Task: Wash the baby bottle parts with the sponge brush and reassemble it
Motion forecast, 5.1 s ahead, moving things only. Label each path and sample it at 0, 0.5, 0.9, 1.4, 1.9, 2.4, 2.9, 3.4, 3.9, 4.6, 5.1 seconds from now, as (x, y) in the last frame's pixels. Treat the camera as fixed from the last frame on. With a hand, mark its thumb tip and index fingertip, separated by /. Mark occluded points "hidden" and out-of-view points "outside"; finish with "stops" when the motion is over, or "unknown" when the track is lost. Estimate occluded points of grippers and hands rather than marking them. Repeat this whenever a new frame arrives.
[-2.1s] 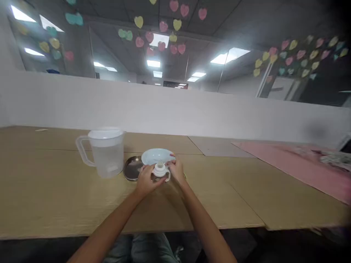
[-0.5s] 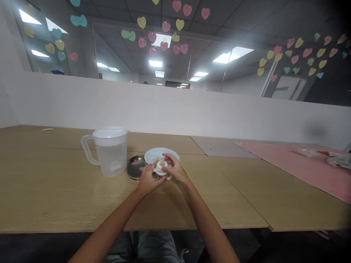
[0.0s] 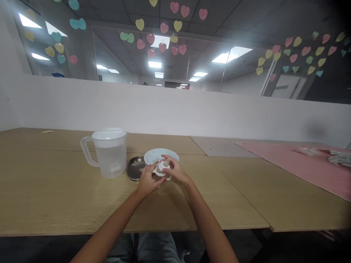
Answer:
white screw collar: (163, 166) (180, 153) (186, 152) (179, 157) (170, 162) (173, 159) stops
clear silicone nipple: (164, 163) (175, 153) hidden hidden hidden hidden hidden hidden hidden hidden hidden
right hand: (163, 168)/(162, 155) (176, 156)/(179, 147) (183, 153)/(186, 149) (173, 157)/(176, 153) (166, 163)/(168, 159) (168, 161)/(174, 156) (170, 161)/(173, 156) (171, 162)/(172, 158) (173, 161)/(173, 155) (173, 159)/(177, 152) (175, 162)/(171, 154)

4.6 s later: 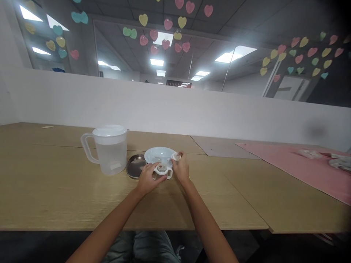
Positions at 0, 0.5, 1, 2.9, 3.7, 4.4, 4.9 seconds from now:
translucent plastic pitcher: (111, 150) (111, 150) (111, 150) (111, 150) (133, 144) (130, 148) (112, 149)
left hand: (165, 176)/(162, 163) (166, 176)/(162, 164) (166, 176)/(162, 163) (92, 137)/(91, 143) (133, 125)/(131, 129) (120, 128)/(117, 133) (92, 138)/(92, 141)
right hand: (174, 158)/(177, 151) (176, 161)/(171, 153) (175, 161)/(168, 151) (185, 160)/(183, 159) (189, 162)/(186, 162) stops

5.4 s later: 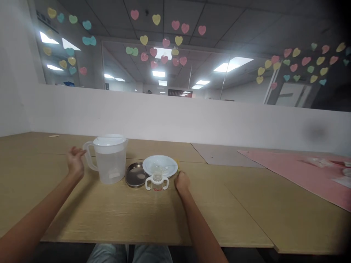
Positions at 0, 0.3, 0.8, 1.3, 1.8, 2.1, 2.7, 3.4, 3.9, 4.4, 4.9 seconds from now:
clear silicone nipple: hidden hidden hidden (156, 162) (151, 157) (152, 158) (149, 162) (147, 160) (146, 162) (146, 160) (138, 154)
yellow sponge brush with green handle: (179, 172) (190, 164) (188, 163) (188, 163) (168, 152) (162, 156) (159, 159) stops
right hand: (179, 176)/(178, 173) (187, 171)/(188, 169) (185, 170)/(185, 168) (184, 170)/(185, 168) (175, 166)/(173, 160) (170, 167)/(169, 165) (169, 168)/(167, 169) (168, 168)/(166, 169) (169, 165)/(168, 167) stops

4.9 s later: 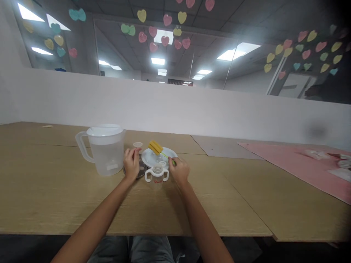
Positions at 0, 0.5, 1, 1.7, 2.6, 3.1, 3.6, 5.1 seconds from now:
clear silicone nipple: (138, 146) (133, 151) (135, 157) hidden hidden hidden hidden hidden
yellow sponge brush with green handle: (161, 152) (161, 152) (161, 152) (165, 151) (157, 160) (157, 161) (156, 161) (159, 158)
left hand: (137, 150)/(141, 149) (134, 150)/(136, 155) (140, 156)/(140, 161) (163, 152)/(159, 153) (134, 154)/(141, 152) (136, 157)/(141, 152) (142, 162)/(142, 151) (136, 160)/(139, 153)

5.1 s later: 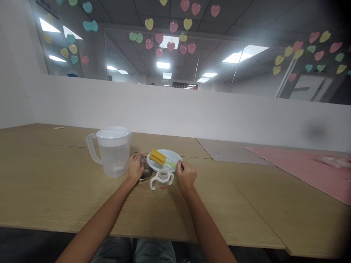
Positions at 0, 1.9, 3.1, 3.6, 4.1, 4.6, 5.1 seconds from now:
yellow sponge brush with green handle: (164, 161) (173, 155) (161, 164) (168, 155) (164, 157) (165, 158) (171, 154)
left hand: (141, 162)/(144, 156) (167, 165)/(166, 167) (141, 160)/(144, 168) (145, 161)/(145, 159) (142, 162)/(143, 160) (139, 166)/(142, 163) (163, 162)/(163, 164)

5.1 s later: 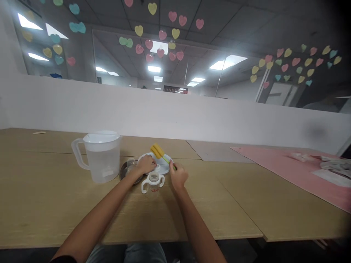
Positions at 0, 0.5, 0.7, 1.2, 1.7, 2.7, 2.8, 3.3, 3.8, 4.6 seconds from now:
baby bottle with white handles: (154, 183) (154, 183) (154, 183) (154, 183) (154, 183) (154, 183) (154, 183) (154, 183) (155, 183) (153, 175)
white screw collar: (156, 168) (154, 166) (147, 160) (141, 159) (145, 160) (130, 167) (129, 168) (129, 170) stops
yellow sponge brush with green handle: (162, 156) (162, 155) (162, 157) (155, 165) (155, 165) (159, 158) (160, 157) (159, 158) (159, 158) (168, 149)
left hand: (154, 165)/(155, 166) (156, 162)/(152, 164) (144, 156)/(147, 159) (140, 155)/(142, 154) (144, 159)/(140, 151) (132, 169)/(133, 157) (131, 170)/(132, 159) (133, 167)/(134, 161) (160, 186)/(157, 170) (156, 177)/(155, 163)
right hand: (172, 160)/(171, 167) (173, 160)/(171, 167) (172, 160)/(171, 169) (166, 165)/(169, 173) (166, 165)/(168, 172) (168, 161)/(170, 168) (168, 160)/(170, 168) (168, 160)/(170, 168) (168, 161)/(170, 168) (176, 156)/(171, 165)

